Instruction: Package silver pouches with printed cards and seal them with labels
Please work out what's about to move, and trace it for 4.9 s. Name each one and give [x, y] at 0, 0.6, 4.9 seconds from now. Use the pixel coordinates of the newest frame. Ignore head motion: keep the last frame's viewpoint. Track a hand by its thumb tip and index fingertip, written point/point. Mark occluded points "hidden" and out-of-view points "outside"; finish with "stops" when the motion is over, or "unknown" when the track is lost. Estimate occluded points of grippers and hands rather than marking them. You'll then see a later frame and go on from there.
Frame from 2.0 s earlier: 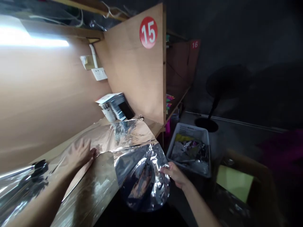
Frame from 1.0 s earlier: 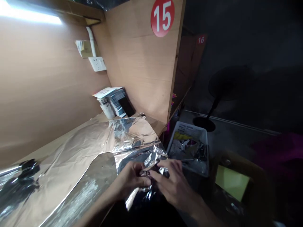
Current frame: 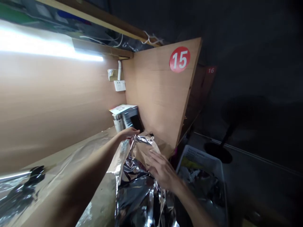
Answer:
silver foil pouch: [140, 173] [142, 177] [89, 200]
right hand: [152, 167]/[147, 159] [149, 155]/[154, 146] unknown

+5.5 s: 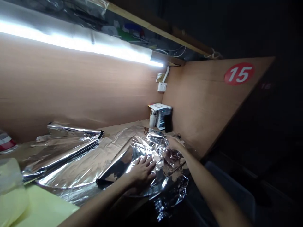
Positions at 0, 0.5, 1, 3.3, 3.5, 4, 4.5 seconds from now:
silver foil pouch: [149, 159] [145, 162] [147, 163] [134, 162] [134, 162] [130, 174] [129, 182]
left hand: [156, 176]/[158, 162] [160, 186]/[168, 173] [141, 164]/[142, 155] [122, 173]/[118, 186] [121, 173]/[119, 178] [120, 215]/[127, 182] [111, 182]/[106, 195]

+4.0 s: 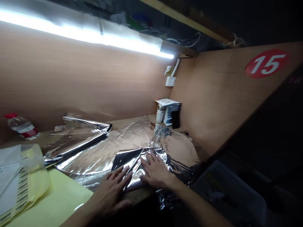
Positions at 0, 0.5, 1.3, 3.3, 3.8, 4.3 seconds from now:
silver foil pouch: [137, 165] [136, 173] [139, 175] [72, 195] [126, 193] [122, 193]
printed card sleeve with colorful stripe: [7, 180] [7, 180] [7, 180] hidden [60, 189] [72, 179]
left hand: [128, 202]/[134, 173] [120, 172]/[115, 182] [140, 164]/[142, 162] unknown
right hand: [141, 180]/[141, 159] [157, 164]/[160, 169] [150, 167]/[147, 166] [78, 174]/[81, 179] [128, 188]/[111, 186] [125, 178]/[115, 188]

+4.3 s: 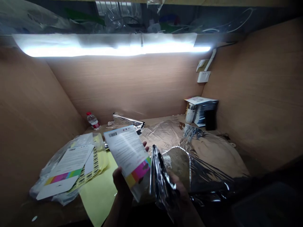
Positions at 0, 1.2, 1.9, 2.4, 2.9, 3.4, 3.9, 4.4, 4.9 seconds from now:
silver foil pouch: [162, 180] [152, 170] hidden hidden hidden hidden hidden hidden hidden
printed card sleeve with colorful stripe: [129, 158] [143, 156] [153, 175] [153, 171] [153, 171] [152, 167] [152, 167] [152, 164] [152, 164]
left hand: [120, 166]/[139, 147] [136, 155]/[152, 148] [150, 221]/[154, 194] [149, 185]/[148, 193] [148, 186]/[145, 195] [148, 178]/[147, 183] [149, 179]/[150, 177] [101, 179]/[109, 171] [102, 183]/[110, 174]
right hand: [163, 168]/[156, 175] [140, 201]/[148, 175] [164, 206]/[158, 194] [162, 184]/[163, 185] [163, 181]/[163, 184] [159, 181]/[160, 178] [157, 202]/[152, 183] [125, 188]/[115, 187] [113, 186]/[111, 188]

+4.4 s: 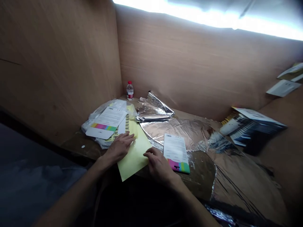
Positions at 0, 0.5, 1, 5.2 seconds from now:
silver foil pouch: [196, 134] [196, 134] [196, 134] [212, 159]
left hand: [130, 143]/[136, 139] [130, 146]/[136, 142] [130, 145]/[135, 142] [266, 151]/[262, 144]
right hand: [150, 161]/[143, 156] [139, 153]/[137, 155] [171, 154]/[173, 157] [259, 181]/[261, 174]

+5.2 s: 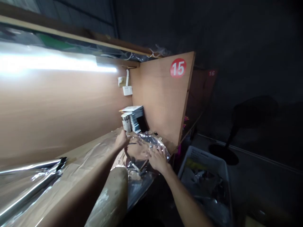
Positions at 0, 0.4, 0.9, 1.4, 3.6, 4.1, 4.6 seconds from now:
silver foil pouch: [137, 158] [144, 153] [143, 156] [144, 157] [60, 197] [33, 214] [31, 200]
left hand: [134, 135]/[133, 132] [146, 172]/[146, 158] [139, 164]/[131, 152] [138, 158]/[132, 151] outside/[91, 207] [57, 216]/[35, 207] outside
right hand: [146, 154]/[147, 147] [163, 149]/[165, 149] [167, 146]/[168, 154] [169, 153]/[171, 160] outside [18, 185]/[24, 186] [65, 162]/[78, 158]

